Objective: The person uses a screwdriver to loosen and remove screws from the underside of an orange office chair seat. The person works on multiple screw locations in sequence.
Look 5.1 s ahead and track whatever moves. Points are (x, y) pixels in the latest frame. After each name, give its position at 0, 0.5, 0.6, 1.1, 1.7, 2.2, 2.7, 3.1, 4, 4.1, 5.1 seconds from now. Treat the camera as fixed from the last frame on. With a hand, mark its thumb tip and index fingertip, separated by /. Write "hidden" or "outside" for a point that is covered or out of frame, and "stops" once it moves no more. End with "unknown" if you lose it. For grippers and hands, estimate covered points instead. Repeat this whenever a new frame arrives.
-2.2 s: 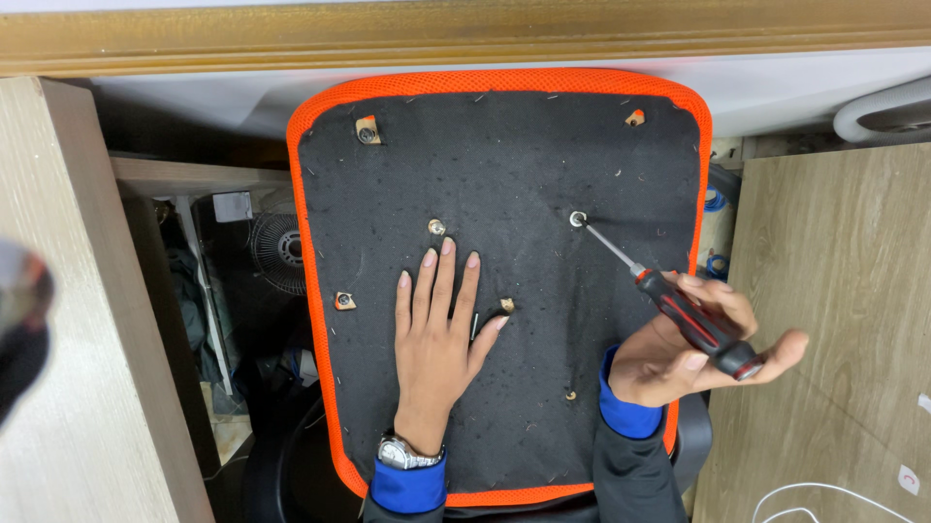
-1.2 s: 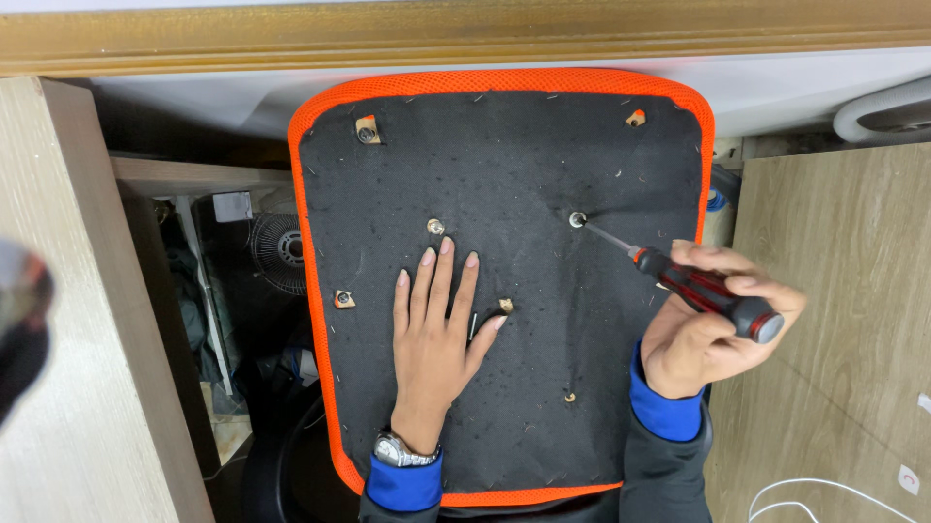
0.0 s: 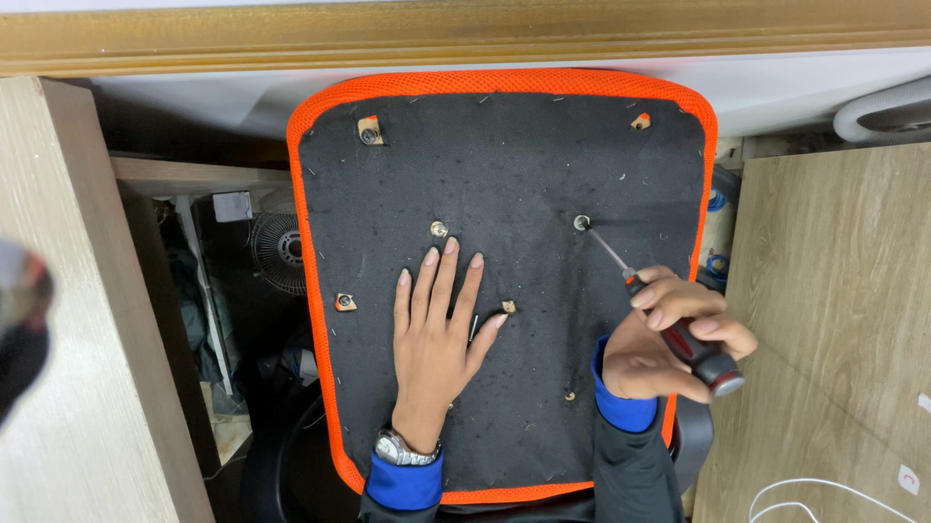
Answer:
red and black screwdriver: (663, 311) (678, 298) (683, 294) (692, 288) (696, 284) (699, 279) (683, 291) (675, 298) stops
right hand: (705, 404)/(704, 320) (710, 360)/(725, 306) (709, 345)/(739, 295) (689, 308)/(744, 271) (694, 304)/(752, 258) (691, 294)/(744, 254) (663, 297)/(722, 261) (633, 286)/(674, 267) (656, 278)/(815, 351) (660, 282)/(808, 348) (668, 294)/(782, 347)

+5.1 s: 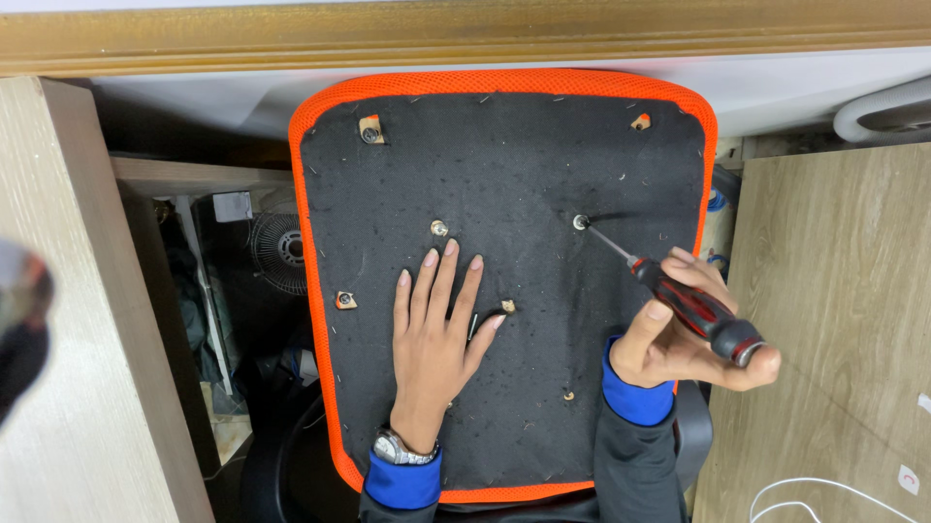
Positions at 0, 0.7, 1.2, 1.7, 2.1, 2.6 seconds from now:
right hand: (666, 294)/(780, 346) (680, 299)/(801, 348) (662, 306)/(775, 359) (697, 308)/(814, 351) (701, 310)/(817, 347) (686, 310)/(786, 352)

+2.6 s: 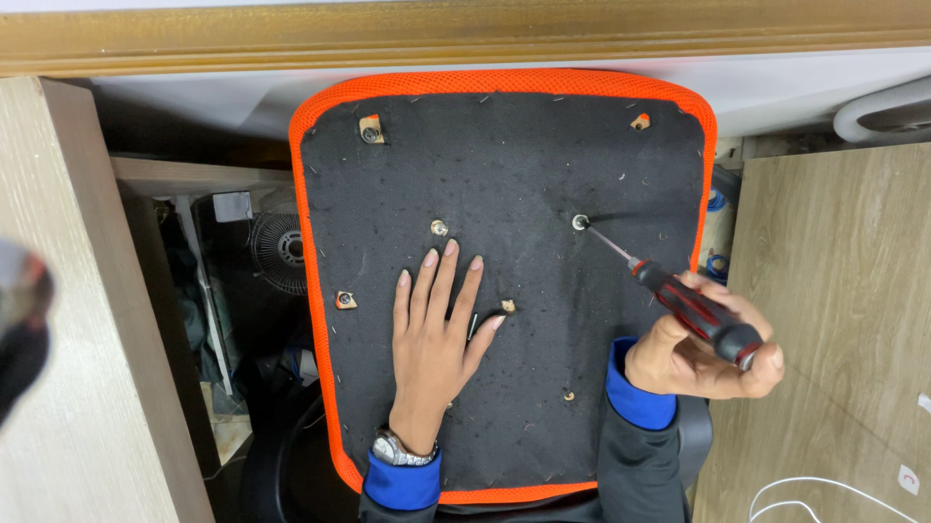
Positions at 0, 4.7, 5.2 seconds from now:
right hand: (688, 309)/(788, 351) (714, 293)/(832, 340) (703, 300)/(826, 341)

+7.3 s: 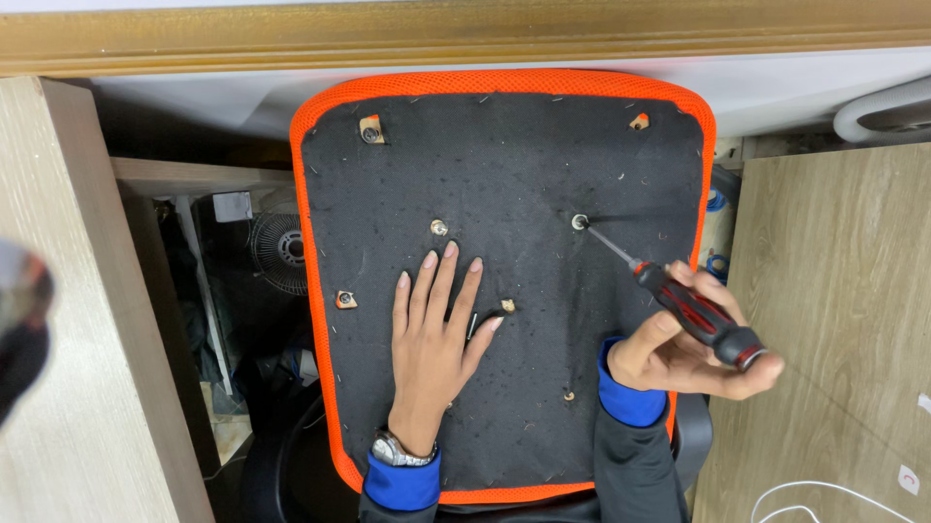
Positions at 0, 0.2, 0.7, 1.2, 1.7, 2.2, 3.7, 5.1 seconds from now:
right hand: (674, 311)/(778, 362) (671, 314)/(783, 364) (681, 313)/(799, 356) (690, 306)/(803, 360) (674, 307)/(789, 363) (673, 309)/(787, 361) (685, 292)/(804, 330) (669, 310)/(775, 355)

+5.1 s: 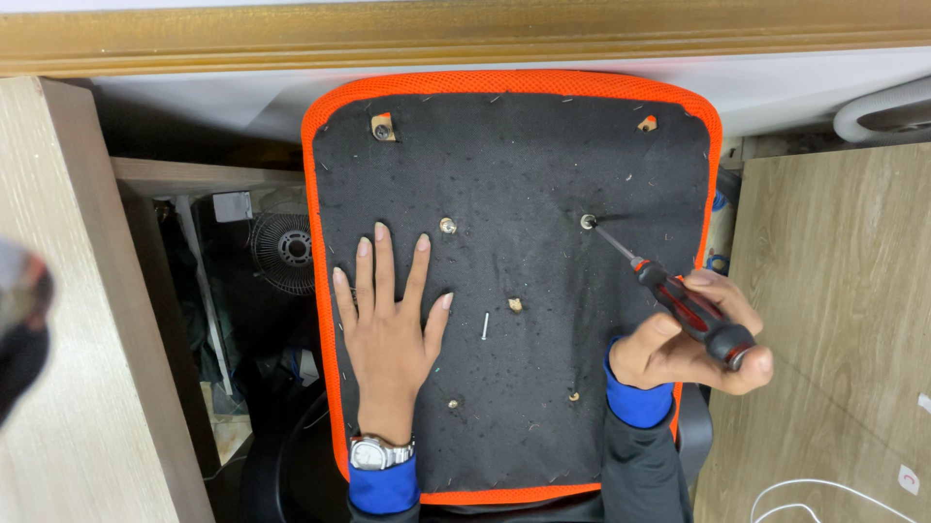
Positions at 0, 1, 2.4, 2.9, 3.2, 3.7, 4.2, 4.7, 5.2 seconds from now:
red and black screwdriver: (673, 295) (677, 294) (672, 298) (642, 307) (648, 307) (652, 309) (660, 303) stops
right hand: (671, 309)/(777, 354) (670, 306)/(780, 355) (662, 305)/(770, 361) (623, 311)/(689, 372) (635, 311)/(705, 372) (648, 311)/(716, 367) (698, 344)/(756, 369) (665, 323)/(752, 362) (678, 319)/(767, 370)

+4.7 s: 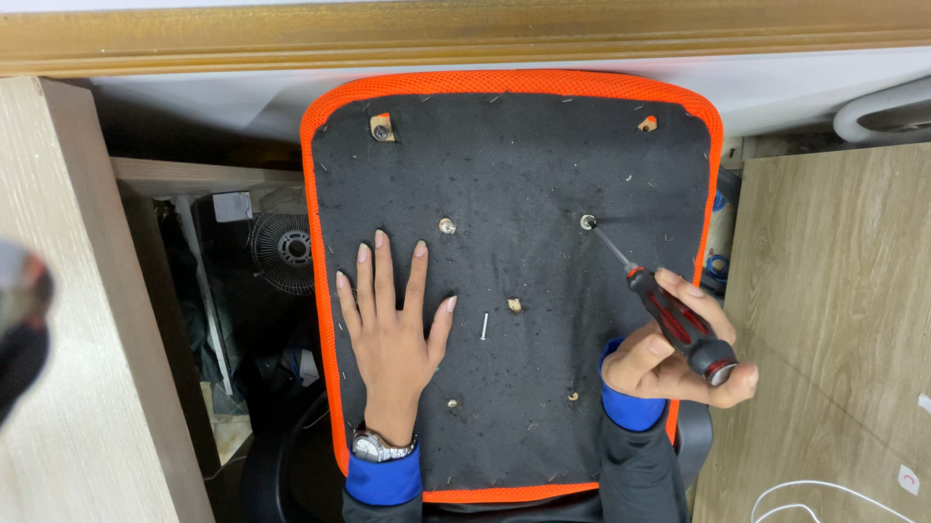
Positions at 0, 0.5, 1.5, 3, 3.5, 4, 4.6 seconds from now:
red and black screwdriver: (663, 304) (664, 305) (678, 297) (667, 304) (682, 296) (679, 299) (664, 308)
right hand: (667, 324)/(753, 363) (680, 319)/(769, 371) (699, 318)/(776, 364) (674, 324)/(757, 371) (686, 317)/(788, 361) (689, 308)/(791, 363) (664, 332)/(759, 379)

